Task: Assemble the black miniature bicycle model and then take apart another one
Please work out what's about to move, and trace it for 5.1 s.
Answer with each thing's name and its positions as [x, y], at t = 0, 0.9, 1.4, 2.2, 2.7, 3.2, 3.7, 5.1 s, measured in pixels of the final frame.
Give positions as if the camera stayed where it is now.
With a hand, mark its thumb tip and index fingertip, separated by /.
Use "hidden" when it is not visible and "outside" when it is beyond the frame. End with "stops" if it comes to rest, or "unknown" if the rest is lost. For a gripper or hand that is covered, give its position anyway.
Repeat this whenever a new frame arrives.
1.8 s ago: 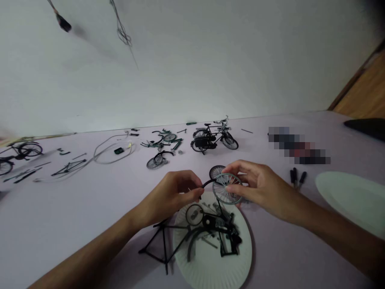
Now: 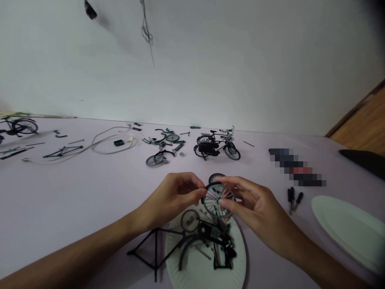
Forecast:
silver spoked miniature wheel: [218, 201] [219, 202] [216, 200] [219, 202] [218, 206] [204, 196] [190, 181] [203, 188]
curved black tire segment: [212, 184] [215, 184] [211, 182] [212, 184] [212, 187] [202, 178] [192, 168] [200, 175]
curved black tire segment: [184, 248] [184, 248] [184, 248] [184, 248] [184, 248] [184, 248] [184, 248] [220, 178]
left hand: [209, 193]/[206, 196] [210, 192]/[206, 197] [209, 192]/[202, 195] [209, 192]/[203, 199] [203, 208]/[196, 207] [206, 187]/[203, 190] [192, 173]/[192, 164] [202, 185]/[202, 179]
right hand: [220, 200]/[213, 181] [222, 199]/[212, 181] [207, 219]/[210, 176] [212, 217]/[215, 182] [212, 222]/[212, 184] [209, 215]/[210, 179] [199, 240]/[189, 235] [225, 185]/[228, 188]

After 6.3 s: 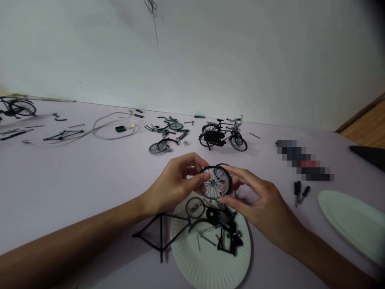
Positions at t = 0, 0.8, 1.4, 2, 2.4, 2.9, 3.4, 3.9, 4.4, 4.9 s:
silver spoked miniature wheel: [214, 182] [222, 191] [222, 200] [219, 187] [220, 186] [220, 178] [214, 180] [195, 157] [198, 163] [209, 173]
curved black tire segment: [227, 174] [238, 184] [237, 192] [234, 178] [234, 178] [234, 170] [227, 169] hidden hidden hidden
curved black tire segment: [198, 222] [198, 222] [198, 222] [198, 222] [198, 222] [198, 222] [198, 222] [198, 222] [198, 222] [236, 171]
left hand: [215, 175]/[209, 172] [219, 182]/[212, 179] [221, 187]/[216, 189] [215, 173]/[209, 179] [215, 173]/[209, 178] [212, 169]/[208, 175] [216, 177]/[213, 180] [196, 155]/[198, 144] [199, 161]/[191, 158] [208, 168]/[201, 165]
right hand: [221, 196]/[221, 168] [218, 207]/[220, 171] [215, 216]/[214, 181] [219, 203]/[223, 168] [221, 201]/[223, 168] [225, 193]/[228, 163] [229, 188]/[225, 169] [204, 226]/[194, 219] [213, 218]/[196, 218] [233, 178]/[236, 177]

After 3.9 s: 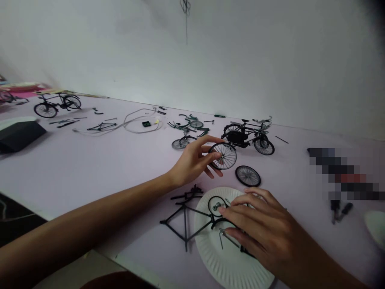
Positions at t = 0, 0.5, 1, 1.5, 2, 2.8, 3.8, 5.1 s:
silver spoked miniature wheel: [223, 156] [223, 162] [237, 173] [245, 184] [243, 184] [243, 187] [243, 190] [237, 190]
curved black tire segment: [218, 221] [218, 221] [264, 175] [259, 178] [260, 188] [260, 194] [259, 197] hidden
left hand: [225, 153]/[225, 143] [224, 161]/[216, 157] [236, 168]/[228, 164] [242, 175]/[237, 171] [241, 174]/[236, 171] [243, 176]/[238, 173] [245, 177]/[238, 175] [252, 192]/[241, 178]
right hand: [230, 225]/[221, 216] [239, 219]/[222, 215] [262, 181]/[266, 180] [260, 184]/[253, 170] [252, 200]/[250, 166] [254, 206]/[251, 170] [250, 207]/[251, 173] [250, 207]/[246, 172]

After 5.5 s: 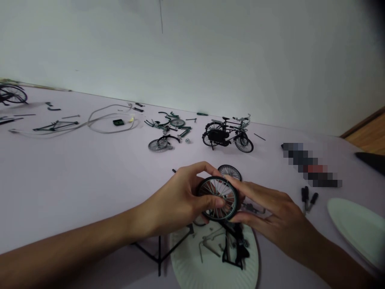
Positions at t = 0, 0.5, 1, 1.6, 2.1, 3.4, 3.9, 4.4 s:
silver spoked miniature wheel: [218, 198] [217, 200] [218, 201] [229, 212] [234, 211] [241, 202] [258, 183] [262, 185]
left hand: [237, 198]/[223, 181] [234, 202]/[224, 184] [234, 202]/[224, 184] [241, 217]/[233, 196] [235, 214]/[231, 194] [219, 212]/[230, 182] [201, 178]/[201, 175] [177, 170]/[178, 168]
right hand: [230, 214]/[224, 177] [229, 219]/[221, 181] [231, 220]/[224, 179] [227, 243]/[221, 185] [233, 239]/[226, 186] [228, 225]/[225, 176] [250, 200]/[247, 170] [259, 195]/[253, 174]

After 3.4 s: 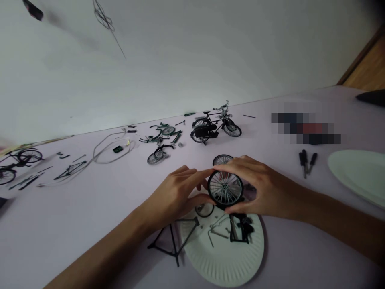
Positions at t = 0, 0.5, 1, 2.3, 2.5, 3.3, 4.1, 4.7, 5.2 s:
silver spoked miniature wheel: [225, 186] [246, 163] [254, 164] stops
black miniature front fork: [239, 207] [239, 207] [239, 207] [226, 202] [207, 195] [204, 189] [208, 174] [211, 179] [213, 182]
black miniature mudguard: hidden [171, 209] [171, 209] [165, 206] [162, 208] [177, 188] [188, 169] [198, 181] [202, 185]
left hand: [215, 201]/[218, 171] [195, 175]/[196, 173] [173, 175]/[175, 172] [175, 188]/[177, 184] [198, 184]/[184, 182] [176, 192]/[187, 183] [192, 173]/[193, 167] [207, 184]/[208, 183] [213, 190]/[212, 186]
right hand: [227, 210]/[210, 168] [244, 181]/[237, 154] [254, 173]/[246, 155] [224, 208]/[220, 206] [217, 203]/[209, 184] [221, 192]/[213, 191] [235, 176]/[221, 177] [225, 182]/[211, 176] [223, 182]/[214, 181]

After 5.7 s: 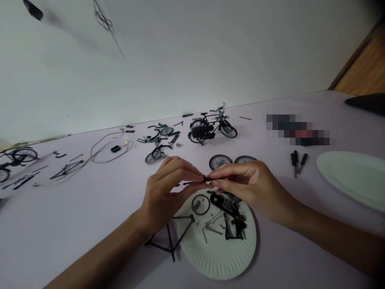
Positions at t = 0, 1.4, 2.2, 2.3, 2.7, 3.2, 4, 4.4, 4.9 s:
black miniature front fork: [206, 179] [207, 183] [211, 191] [210, 191] [187, 168] [185, 166] [202, 184] [204, 182] [206, 183]
black miniature mudguard: [196, 182] [200, 185] [201, 197] [200, 197] [182, 172] [176, 166] [196, 203] [198, 203] [196, 187]
left hand: [208, 185]/[204, 184] [212, 199]/[209, 178] [208, 194]/[215, 189] [208, 193]/[215, 189] [189, 169]/[190, 165] [182, 166]/[192, 158] [198, 184]/[204, 176] [200, 185]/[205, 183] [202, 188]/[208, 187]
right hand: [214, 183]/[207, 179] [211, 183]/[209, 179] [216, 189]/[216, 182] [215, 189]/[216, 181] [215, 185]/[219, 169] [211, 211]/[198, 211] [213, 182]/[220, 180] [217, 181]/[222, 181] [216, 183]/[219, 183]

